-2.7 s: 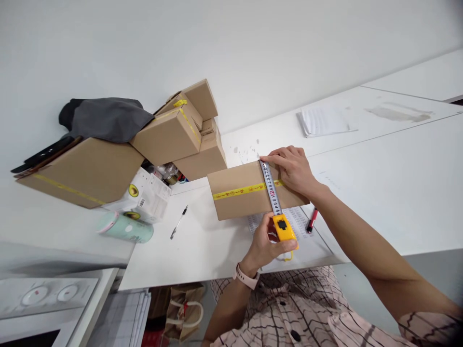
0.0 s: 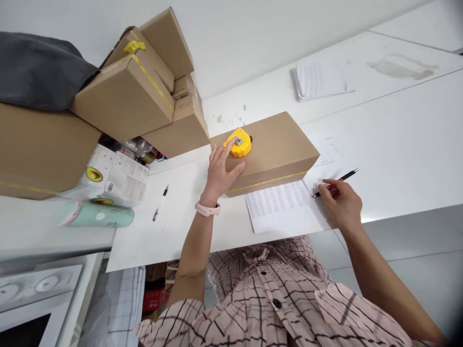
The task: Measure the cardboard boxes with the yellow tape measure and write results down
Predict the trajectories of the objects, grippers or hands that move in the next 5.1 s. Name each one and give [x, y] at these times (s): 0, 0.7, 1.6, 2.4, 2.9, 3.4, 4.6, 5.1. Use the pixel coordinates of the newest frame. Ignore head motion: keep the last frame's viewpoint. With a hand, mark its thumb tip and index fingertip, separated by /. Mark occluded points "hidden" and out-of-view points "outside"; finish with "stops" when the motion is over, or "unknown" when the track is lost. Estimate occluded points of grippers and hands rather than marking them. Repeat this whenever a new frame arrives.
yellow tape measure: [239, 144] [249, 135] [221, 151] stops
red and black pen: [336, 182] [368, 182] [320, 200] [259, 225] stops
left hand: [243, 163]/[236, 139] [253, 156]/[244, 132] [267, 243]/[266, 223] [259, 245]/[256, 230] [260, 250]/[253, 231] [261, 251]/[254, 232] [258, 250]/[252, 231] [257, 248]/[251, 231]
right hand: [320, 186]/[320, 183] [354, 186]/[351, 179] [311, 201]/[310, 194] [252, 220]/[250, 214] [246, 221]/[254, 226] stops

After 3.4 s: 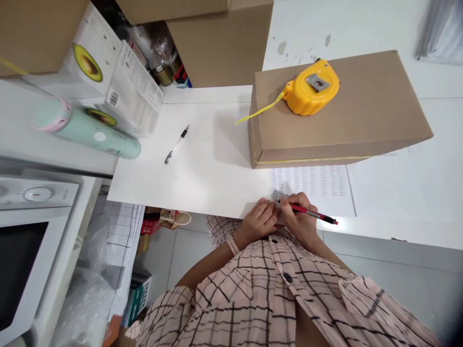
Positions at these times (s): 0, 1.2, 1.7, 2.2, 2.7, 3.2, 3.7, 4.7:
red and black pen: [307, 212] [307, 212] [306, 211] [312, 209] [309, 209] [309, 208] [308, 208] [342, 211]
right hand: [282, 199]/[289, 209] [283, 198]/[291, 209] [283, 199]/[290, 209] [286, 198]/[292, 206] [283, 198]/[290, 207] [283, 199]/[290, 208] [283, 200]/[290, 207] [326, 194]/[330, 190]

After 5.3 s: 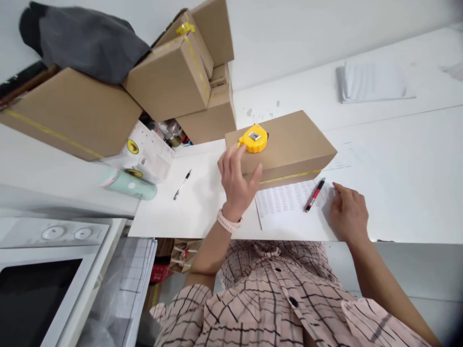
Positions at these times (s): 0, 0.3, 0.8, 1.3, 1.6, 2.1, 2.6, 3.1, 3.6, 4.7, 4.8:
yellow tape measure: [255, 139] [258, 137] [284, 206] [191, 161] [204, 157] [215, 153] [290, 227] [291, 193] [264, 212] [300, 211] [302, 212]
left hand: [259, 164]/[246, 147] [269, 147]/[251, 125] [291, 210]/[276, 178] [186, 151]/[190, 152] [199, 147]/[203, 150] [208, 140]/[213, 146] [300, 236]/[294, 210] [303, 192]/[302, 188] [280, 222]/[256, 193] [319, 228]/[298, 197] [320, 230]/[301, 201]
right hand: [336, 199]/[330, 183] [341, 196]/[337, 185] [323, 194]/[302, 191] [339, 109]/[350, 114] [307, 124]/[308, 125] [308, 126]/[313, 136] [277, 117]/[279, 127] [263, 118]/[267, 126] [322, 85]/[303, 102] [294, 92]/[292, 115] [292, 91]/[292, 115]

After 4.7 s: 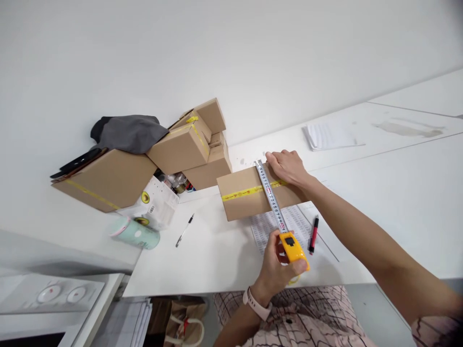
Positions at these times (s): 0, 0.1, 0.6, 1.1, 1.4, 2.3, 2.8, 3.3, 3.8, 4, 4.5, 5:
yellow tape measure: [292, 249] [295, 250] [291, 240] [286, 228] [286, 229] [281, 278] [296, 292] [261, 237] [249, 194] stops
cardboard box with yellow tape stripe: [260, 190] [261, 190] [259, 191] [259, 193] [259, 194] [268, 199] stops
red and black pen: [313, 234] [313, 234] [313, 234] [313, 234] [313, 234] [313, 234] [313, 234] [317, 234] [332, 240] [342, 239] [291, 259] [298, 255]
left hand: [310, 265]/[290, 236] [312, 268]/[293, 239] [308, 256]/[288, 229] [301, 238]/[284, 217] [301, 240]/[284, 218] [296, 303]/[275, 260] [311, 321]/[291, 264] [273, 250]/[252, 221] [254, 203]/[246, 186] [259, 237]/[257, 226] [286, 287]/[282, 269] [287, 290]/[283, 274]
right hand: [267, 155]/[271, 168] [265, 154]/[271, 168] [261, 159]/[268, 166] [261, 160]/[269, 168] [264, 159]/[269, 168] [287, 212]/[285, 202] [316, 242]/[314, 251] [305, 233]/[316, 225] [330, 243]/[322, 237] [339, 251]/[333, 241] [280, 252]/[279, 250] [273, 252]/[279, 258]

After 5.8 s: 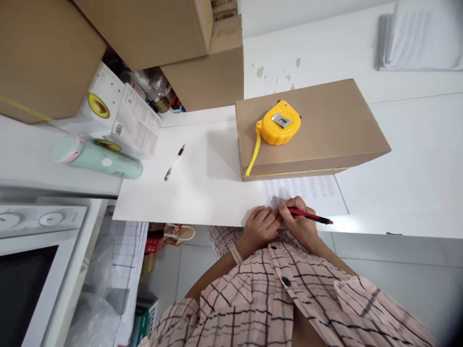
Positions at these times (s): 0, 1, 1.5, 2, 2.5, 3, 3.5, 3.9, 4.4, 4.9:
red and black pen: [307, 215] [310, 215] [307, 216] [314, 212] [310, 213] [311, 213] [310, 214] [313, 213] [312, 213] [347, 216]
right hand: [280, 203]/[289, 213] [282, 202]/[289, 212] [281, 203]/[288, 212] [285, 201]/[292, 210] [282, 202]/[289, 210] [283, 203]/[290, 211] [283, 202]/[290, 211] [284, 202]/[290, 210] [284, 203]/[290, 211] [323, 195]/[326, 191]

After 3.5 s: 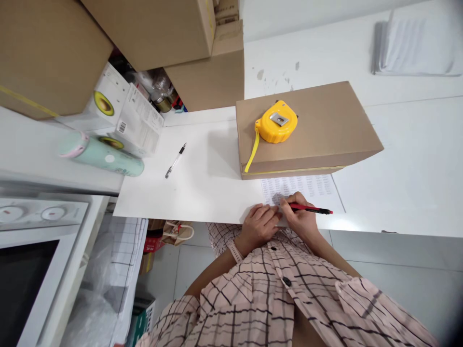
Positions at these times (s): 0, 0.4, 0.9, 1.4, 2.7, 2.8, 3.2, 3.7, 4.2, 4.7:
yellow tape measure: [278, 122] [278, 122] [278, 122] [278, 122] [294, 145] [316, 171] [284, 168] [198, 132] [218, 125] [217, 117]
red and black pen: [307, 208] [309, 208] [308, 208] [342, 210] [396, 206] stops
left hand: [282, 225]/[280, 215] [281, 226]/[281, 214] [280, 225]/[280, 214] [283, 228]/[281, 214] [315, 158]/[305, 124] [335, 185]/[322, 142] [295, 176]/[283, 140] [192, 123]/[199, 127] [213, 111]/[220, 117] [213, 102]/[220, 109]
right hand: [281, 200]/[288, 208] [282, 200]/[288, 208] [282, 200]/[288, 208] [320, 193]/[323, 189] [358, 190]/[350, 175] [372, 186]/[344, 170] [409, 159]/[368, 148] [366, 94]/[361, 101] [354, 101]/[344, 105] [355, 103]/[344, 104]

